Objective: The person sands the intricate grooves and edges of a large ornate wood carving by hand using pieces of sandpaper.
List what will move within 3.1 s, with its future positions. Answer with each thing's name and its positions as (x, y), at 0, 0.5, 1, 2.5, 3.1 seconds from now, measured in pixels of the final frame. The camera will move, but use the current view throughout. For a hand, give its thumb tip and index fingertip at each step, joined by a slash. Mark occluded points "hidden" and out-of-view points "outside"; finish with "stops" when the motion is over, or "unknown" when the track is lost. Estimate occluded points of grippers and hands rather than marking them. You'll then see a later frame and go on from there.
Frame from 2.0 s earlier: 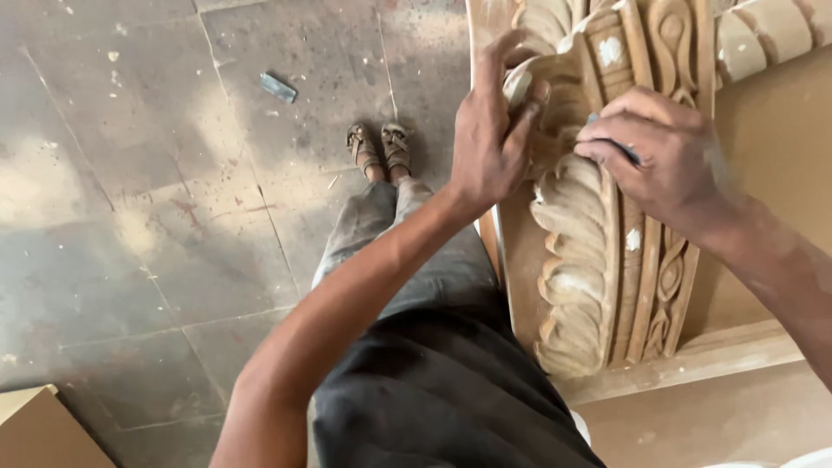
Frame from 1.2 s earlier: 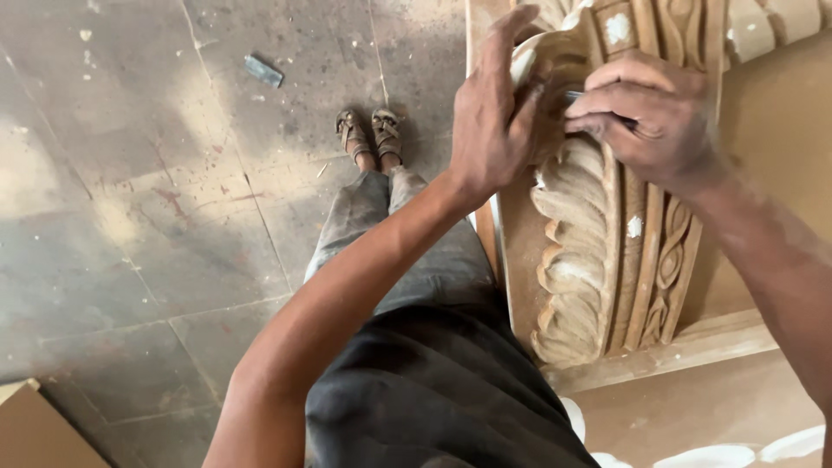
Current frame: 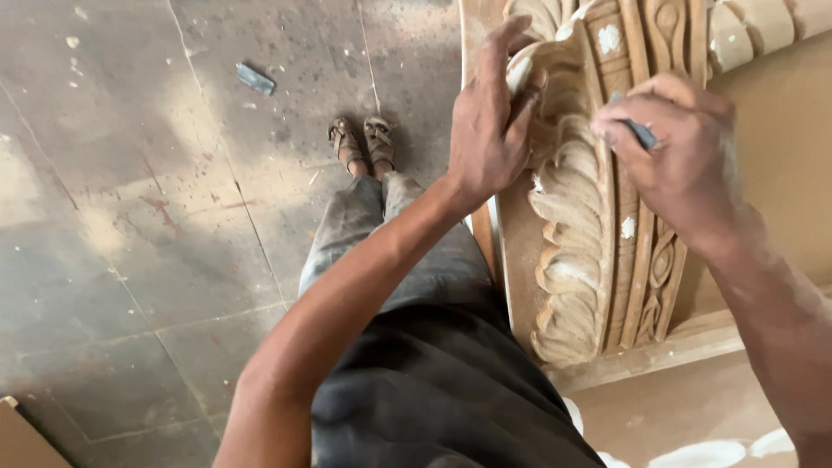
folded blue-grey sandpaper piece: (634, 127) (640, 131) (598, 158) (590, 195) (535, 100)
left hand: (527, 82)/(519, 18) (526, 81)/(521, 35) (531, 91)/(532, 39) (496, 106)/(490, 64) (515, 115)/(525, 104)
right hand: (596, 116)/(599, 111) (596, 130)/(604, 126) (572, 136)/(580, 129) (570, 169)/(571, 166) (660, 136)/(735, 103)

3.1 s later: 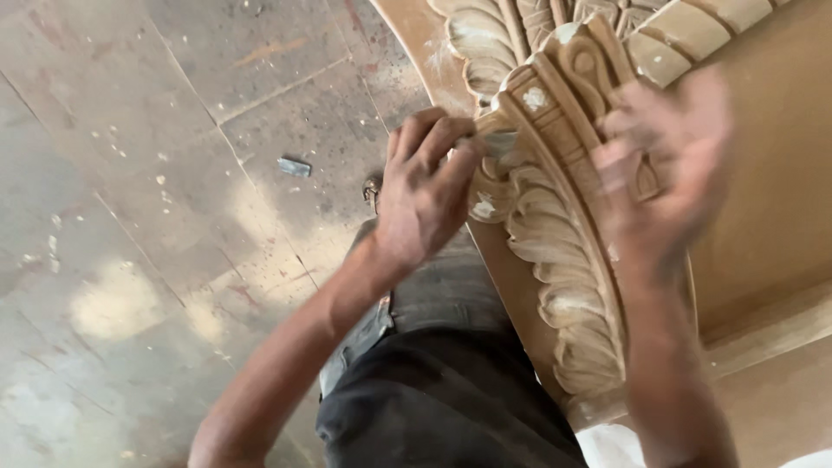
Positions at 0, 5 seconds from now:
folded blue-grey sandpaper piece: (491, 142) (441, 183)
left hand: (478, 159)/(481, 148) (439, 181)/(441, 194)

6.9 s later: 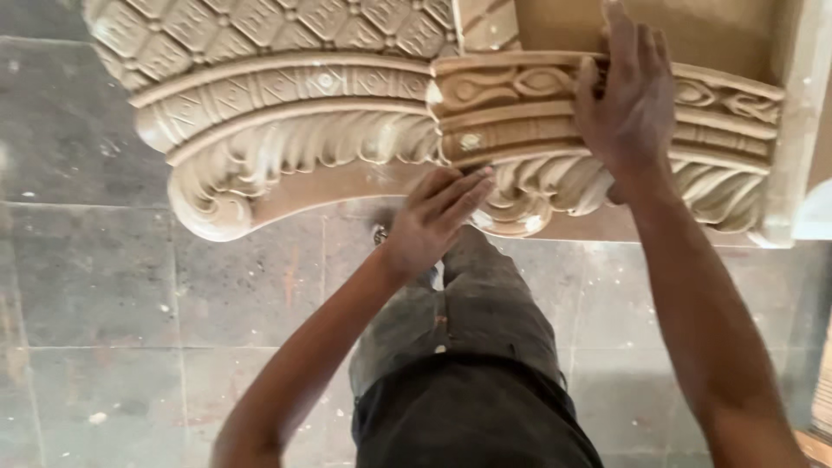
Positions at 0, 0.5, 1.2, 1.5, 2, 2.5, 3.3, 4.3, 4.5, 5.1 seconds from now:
folded blue-grey sandpaper piece: (471, 170) (462, 162) (459, 211) (464, 212) (457, 213) (448, 186) (440, 202) (483, 173) (472, 185) (483, 177)
left hand: (465, 207)/(481, 188) (458, 190)/(483, 172) (468, 228)/(478, 201) (463, 244)/(471, 209) (471, 222)/(471, 191) (459, 189)/(457, 168) (466, 204)/(472, 198) (494, 199)/(505, 172) (483, 206)/(490, 179) (509, 198)/(506, 175)
right hand: (598, 62)/(619, 6) (596, 62)/(612, 11) (598, 61)/(611, 7) (594, 62)/(597, 18) (534, 76)/(518, 41) (506, 99)/(488, 56) (506, 105)/(483, 55) (487, 108)/(465, 53) stops

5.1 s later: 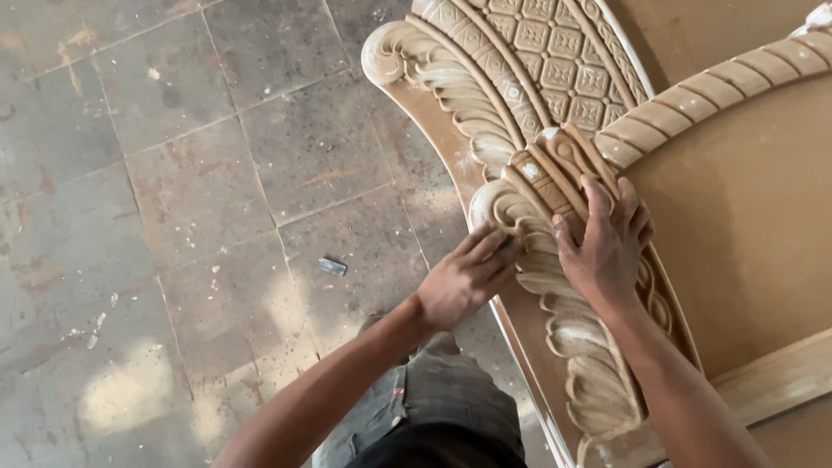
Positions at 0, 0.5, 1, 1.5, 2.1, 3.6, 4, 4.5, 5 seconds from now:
folded blue-grey sandpaper piece: (503, 242) (498, 253) (501, 240) (491, 236) hidden (498, 262) (476, 242) (485, 234) (464, 205)
left hand: (497, 274)/(514, 259) (495, 288)/(508, 270) (495, 273)/(514, 258) (491, 266)/(505, 257) (488, 257)/(505, 251) (491, 289)/(505, 285) (458, 262)/(483, 253) (470, 245)/(489, 244) (453, 217)/(462, 211)

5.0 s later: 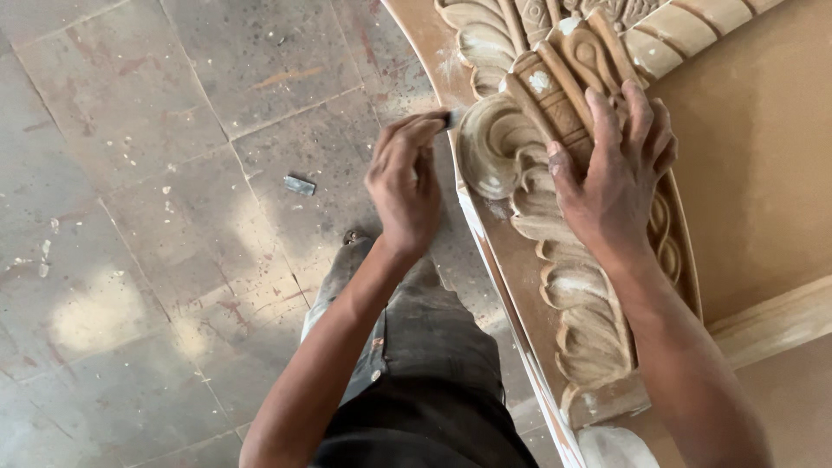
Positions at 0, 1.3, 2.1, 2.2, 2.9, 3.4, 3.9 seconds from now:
folded blue-grey sandpaper piece: (449, 120) hidden (467, 93) (472, 100) (500, 140) hidden hidden
left hand: (435, 134)/(447, 127) (507, 181)/(485, 155) (504, 175)/(495, 160) (503, 178)/(495, 162) (506, 181)/(500, 165) (503, 189)/(498, 161) (509, 196)/(498, 167)
right hand: (553, 150)/(598, 100) (507, 92)/(484, 94) (489, 89)/(477, 105) (482, 125)/(472, 140) (514, 139)/(498, 154) (502, 124)/(480, 130) (490, 102)/(476, 107)

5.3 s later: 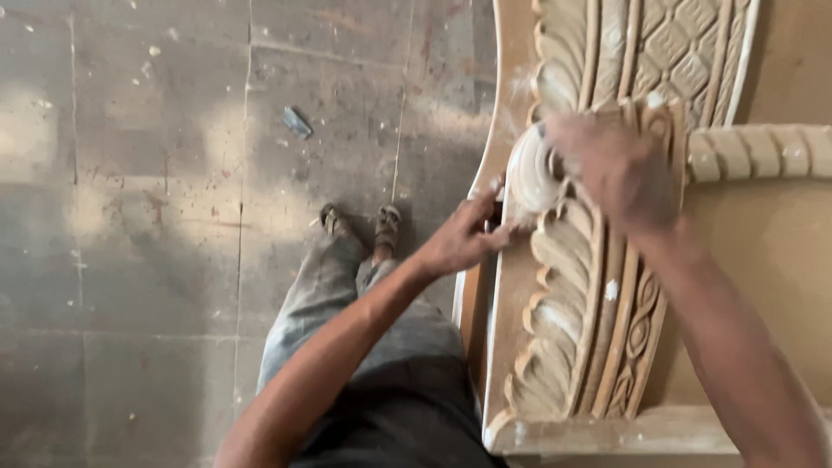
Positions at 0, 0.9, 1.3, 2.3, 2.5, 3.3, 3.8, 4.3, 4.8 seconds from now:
folded blue-grey sandpaper piece: hidden (544, 123) (659, 194) (606, 286) (602, 288) (570, 174) (550, 442) (546, 415) (541, 301)
left hand: (517, 228)/(516, 169) (520, 230)/(514, 172) (523, 226)/(521, 143) (504, 237)/(543, 223) (506, 231)/(552, 215) (506, 232)/(541, 182) (497, 212)/(522, 189) (506, 243)/(530, 241) (530, 318)/(558, 307)
right hand: (555, 150)/(547, 140) (568, 133)/(555, 121) (680, 201)/(704, 158) (584, 272)/(606, 295) (580, 277)/(612, 290) (562, 171)/(572, 166) (550, 421)/(551, 434) (550, 403)/(547, 411) (526, 299)/(545, 316)

